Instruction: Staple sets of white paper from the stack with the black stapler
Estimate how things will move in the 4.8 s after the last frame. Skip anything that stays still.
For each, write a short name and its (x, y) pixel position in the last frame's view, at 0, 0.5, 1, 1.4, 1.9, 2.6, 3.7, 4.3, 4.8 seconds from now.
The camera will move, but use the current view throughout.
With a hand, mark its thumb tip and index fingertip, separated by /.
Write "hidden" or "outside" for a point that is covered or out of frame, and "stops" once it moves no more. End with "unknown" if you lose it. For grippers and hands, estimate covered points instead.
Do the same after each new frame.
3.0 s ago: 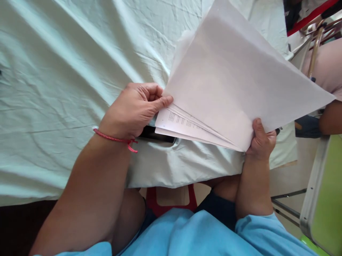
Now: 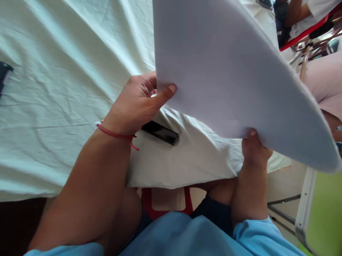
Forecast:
stack of white paper sheets: (235, 82) (235, 82) (244, 81) (239, 104) (237, 118) (232, 116) (227, 104) (226, 103) (230, 97)
left hand: (178, 88)/(183, 89) (177, 95)/(172, 108) (172, 96)/(168, 111) (174, 108)/(169, 111) (176, 129)/(175, 123) (172, 135)/(156, 130) (180, 109)/(169, 116) (177, 105)/(169, 111) (177, 98)/(169, 111)

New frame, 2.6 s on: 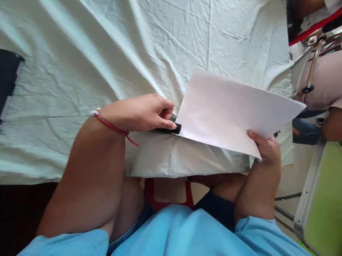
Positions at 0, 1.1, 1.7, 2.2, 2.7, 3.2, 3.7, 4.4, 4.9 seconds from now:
stack of white paper sheets: (235, 112) (231, 99) (230, 98) (234, 92) (238, 86) (238, 87) (243, 82) (246, 66) (236, 83)
left hand: (175, 129)/(160, 123) (183, 103)/(172, 110) (181, 100)/(173, 105) (181, 93)/(173, 105) (190, 103)/(179, 108) (190, 90)/(175, 108) (184, 93)/(175, 101) (184, 83)/(168, 87) (193, 72)/(180, 81)
right hand: (245, 130)/(253, 128) (255, 119)/(255, 119) (253, 118)/(254, 118) (256, 118)/(256, 119) (258, 118)/(260, 117) (260, 118)/(261, 117) (261, 118)/(261, 118) (269, 127)/(272, 124) (255, 125)/(265, 121)

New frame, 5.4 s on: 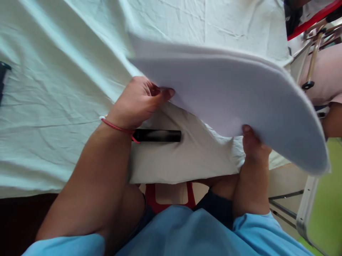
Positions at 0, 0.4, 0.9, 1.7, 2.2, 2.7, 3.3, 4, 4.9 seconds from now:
stack of white paper sheets: (235, 96) (254, 71) (245, 82) (240, 118) (238, 115) (232, 112) (244, 89) (228, 98) (233, 93)
black stapler: (157, 135) (157, 135) (157, 135) (157, 135) (157, 138) (156, 145) stops
left hand: (178, 92)/(175, 95) (193, 89)/(172, 101) (179, 99)/(176, 107) (181, 122)/(176, 122) (177, 137)/(174, 137) (176, 143)/(168, 145) (186, 114)/(174, 113) (182, 102)/(172, 108) (177, 114)/(178, 108)
right hand: (242, 125)/(255, 117) (255, 121)/(262, 119) (250, 122)/(260, 118) (250, 132)/(257, 129) (247, 130)/(255, 127) (251, 124)/(255, 123) (262, 122)/(266, 119) (253, 119)/(255, 119) (256, 119)/(257, 119)

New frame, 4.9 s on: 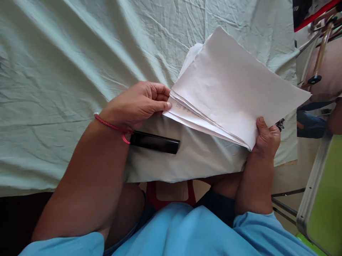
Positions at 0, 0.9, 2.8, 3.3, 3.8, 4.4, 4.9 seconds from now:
stack of white paper sheets: (234, 89) (240, 79) (237, 70) (235, 75) (248, 106) (243, 83) (248, 84)
left hand: (175, 111)/(177, 105) (183, 90)/(166, 99) (188, 89)/(182, 96) (180, 100)/(177, 91) (179, 109)/(171, 112) (178, 113)/(165, 120) (181, 114)/(167, 119)
right hand: (258, 116)/(259, 116) (264, 116)/(263, 115) (260, 124)/(265, 118) unknown

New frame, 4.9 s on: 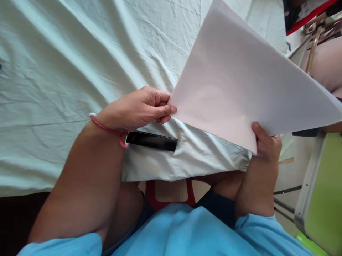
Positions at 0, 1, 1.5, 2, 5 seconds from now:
stack of white paper sheets: (243, 84) (244, 107) (243, 103) (238, 117) (252, 102)
left hand: (179, 113)/(165, 118) (179, 122)/(167, 130) (182, 120)/(176, 126) (179, 122)/(173, 131) (197, 207)/(187, 177)
right hand: (251, 121)/(260, 118) (254, 130)/(262, 127) (252, 129)/(260, 125) (257, 134)/(262, 131) (254, 122)/(259, 120)

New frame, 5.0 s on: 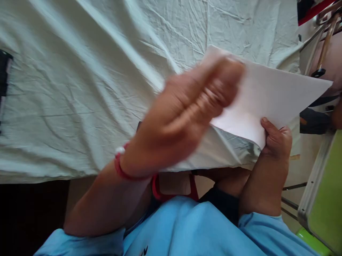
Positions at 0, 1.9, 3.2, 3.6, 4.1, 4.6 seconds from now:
stack of white paper sheets: (259, 96) (234, 76) (242, 69) (232, 84) (240, 66) (238, 66)
left hand: (205, 194)/(193, 169) (180, 79)/(175, 90) (175, 92)/(175, 92) (172, 94)/(171, 88) (169, 77)/(171, 84) (173, 86)/(169, 84)
right hand: (261, 117)/(265, 115) (252, 106)/(258, 105) (258, 110)/(265, 108) (249, 109)/(255, 107) (256, 109)/(264, 105) (255, 108)/(261, 104)

